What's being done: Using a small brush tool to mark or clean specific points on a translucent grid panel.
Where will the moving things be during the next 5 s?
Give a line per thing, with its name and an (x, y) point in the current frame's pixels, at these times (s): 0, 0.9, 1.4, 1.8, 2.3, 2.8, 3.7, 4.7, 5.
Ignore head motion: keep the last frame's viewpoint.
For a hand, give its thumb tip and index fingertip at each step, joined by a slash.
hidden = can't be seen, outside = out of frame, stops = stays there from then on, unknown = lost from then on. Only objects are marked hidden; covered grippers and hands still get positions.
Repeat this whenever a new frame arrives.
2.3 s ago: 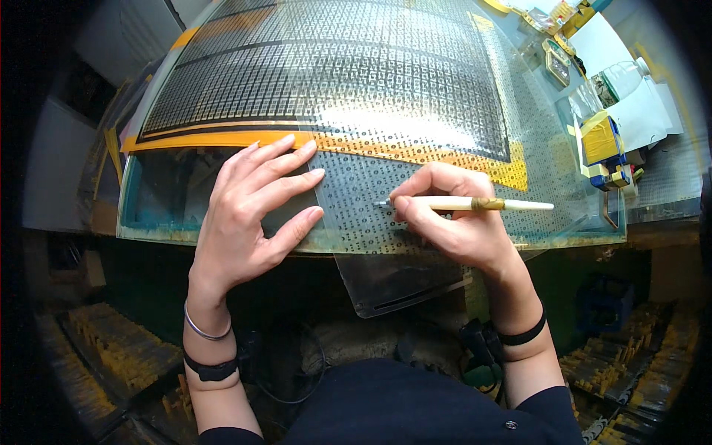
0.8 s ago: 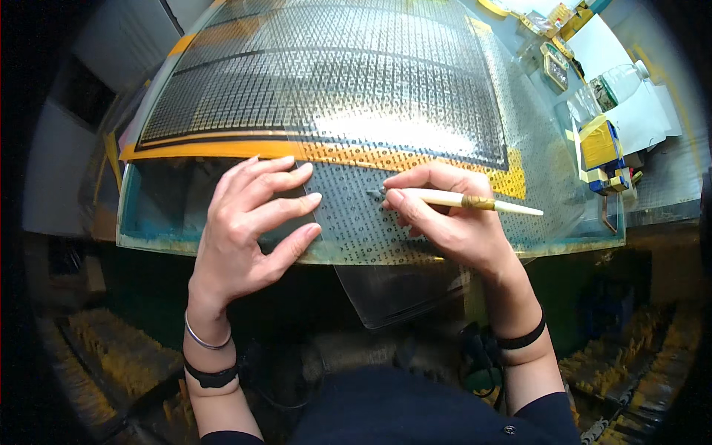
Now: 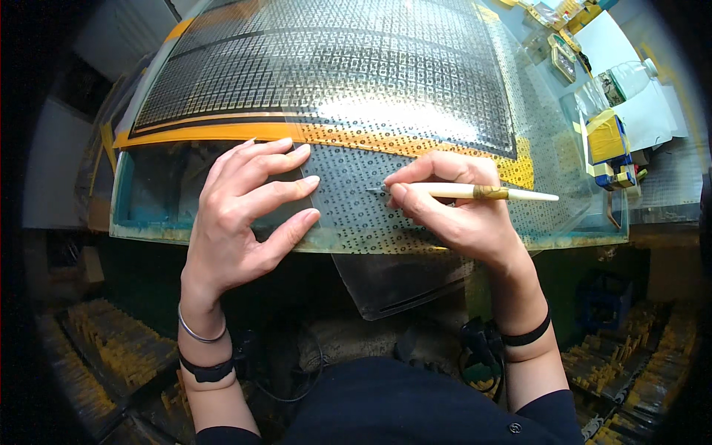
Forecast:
right hand: (394, 188)/(390, 186) (399, 199)/(397, 197) (400, 198)/(396, 197) (402, 201)/(398, 201) (397, 193)/(395, 193) (398, 199)/(395, 198) (403, 196)/(402, 196) (405, 195)/(403, 197) (408, 202)/(403, 202)

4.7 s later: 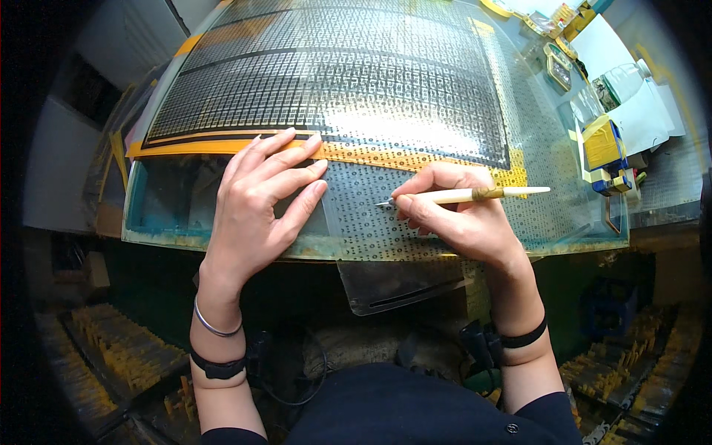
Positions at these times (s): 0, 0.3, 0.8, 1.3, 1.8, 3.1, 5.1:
white-handled pen-like tool with tape wrap: (464, 195) (464, 197) (497, 175) (379, 367) (467, 324) (446, 205) hidden
translucent film sheet with printed pattern: (434, 131) (434, 131) (438, 129) (449, 125) (446, 132) (423, 141) hidden
right hand: (401, 206)/(400, 208) (404, 212)/(400, 213) (448, 140)/(425, 136) (345, 387)/(317, 344) (403, 341)/(373, 327) (385, 198)/(384, 193) unknown

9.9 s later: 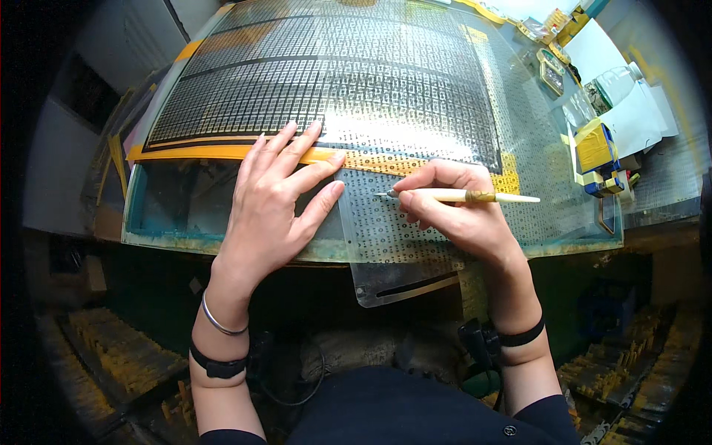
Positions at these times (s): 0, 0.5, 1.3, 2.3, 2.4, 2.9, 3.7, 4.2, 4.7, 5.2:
white-handled pen-like tool with tape wrap: (457, 196) (462, 208) (461, 209) (458, 205) (458, 208) (455, 206) (458, 212) (466, 205) (495, 187) (444, 230)
translucent film sheet with printed pattern: (434, 131) hidden hidden (440, 130) (440, 129) hidden hidden (440, 130) (478, 135) (457, 162)
right hand: (402, 199)/(396, 197) (409, 218)/(402, 218) (408, 222)/(401, 222) (400, 205)/(398, 200) (402, 212)/(397, 208) (401, 208)/(395, 205) (406, 220)/(400, 218) (409, 203)/(401, 205) (470, 161)/(463, 138) (412, 214)/(404, 188)

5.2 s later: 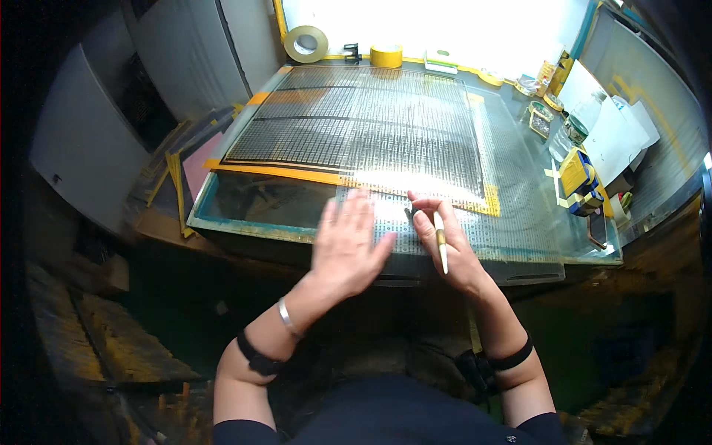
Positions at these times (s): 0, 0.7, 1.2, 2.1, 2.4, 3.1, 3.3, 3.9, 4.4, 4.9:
white-handled pen-like tool with tape wrap: (439, 234) (453, 264) (433, 288) (486, 232) (487, 237) (487, 262) (484, 270) (496, 235) (474, 228) (459, 237)
translucent film sheet with printed pattern: (434, 172) (431, 174) (429, 174) (423, 173) (430, 175) (430, 189) (426, 191) (357, 151) (336, 170) (350, 166)
left hand: (385, 235)/(365, 197) (311, 268)/(314, 243) (365, 302)/(364, 291) (441, 273)/(438, 221) (304, 231)/(288, 195) (336, 205)/(351, 213) (340, 180)/(349, 181) (285, 222)/(302, 223) (287, 212)/(280, 191) (383, 271)/(388, 222)
right hand: (415, 218)/(412, 206) (419, 251)/(392, 248) (389, 293)/(379, 292) (465, 219)/(464, 211) (465, 220)/(466, 213) (465, 250)/(465, 243) (462, 260)/(463, 252) (476, 214)/(475, 203) (444, 229)/(458, 208) (436, 237)/(444, 226)

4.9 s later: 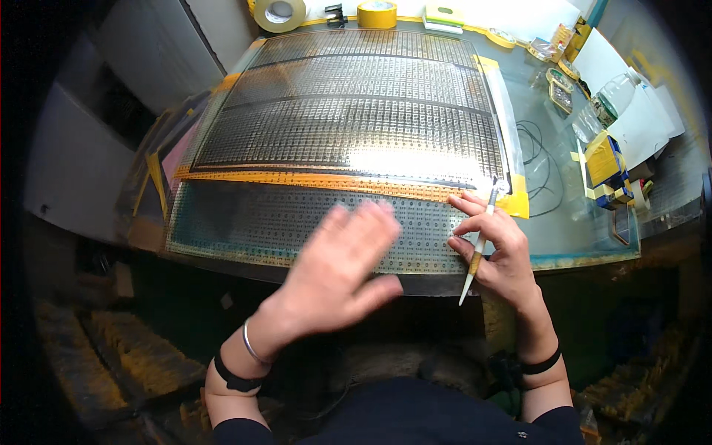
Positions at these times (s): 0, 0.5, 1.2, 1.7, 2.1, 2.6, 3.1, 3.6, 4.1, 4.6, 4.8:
white-handled pen-like tool with tape wrap: (479, 245) (540, 245) (454, 302) (509, 231) (499, 225) (501, 233) (497, 235) (497, 240) (497, 243) stops
translucent film sheet with printed pattern: (339, 161) (352, 161) (363, 160) (372, 159) (365, 158) (371, 153) stops
left hand: (391, 292)/(394, 233) (269, 257)/(269, 225) unknown
right hand: (451, 244)/(461, 231) (513, 219)/(507, 203) (429, 306)/(428, 280) (477, 212)/(456, 203) (448, 222)/(449, 221) (451, 229)/(452, 225) (450, 232)/(450, 227) (449, 234)/(450, 230) (450, 234)/(451, 230) (447, 241)/(448, 237) (447, 235)/(447, 230)

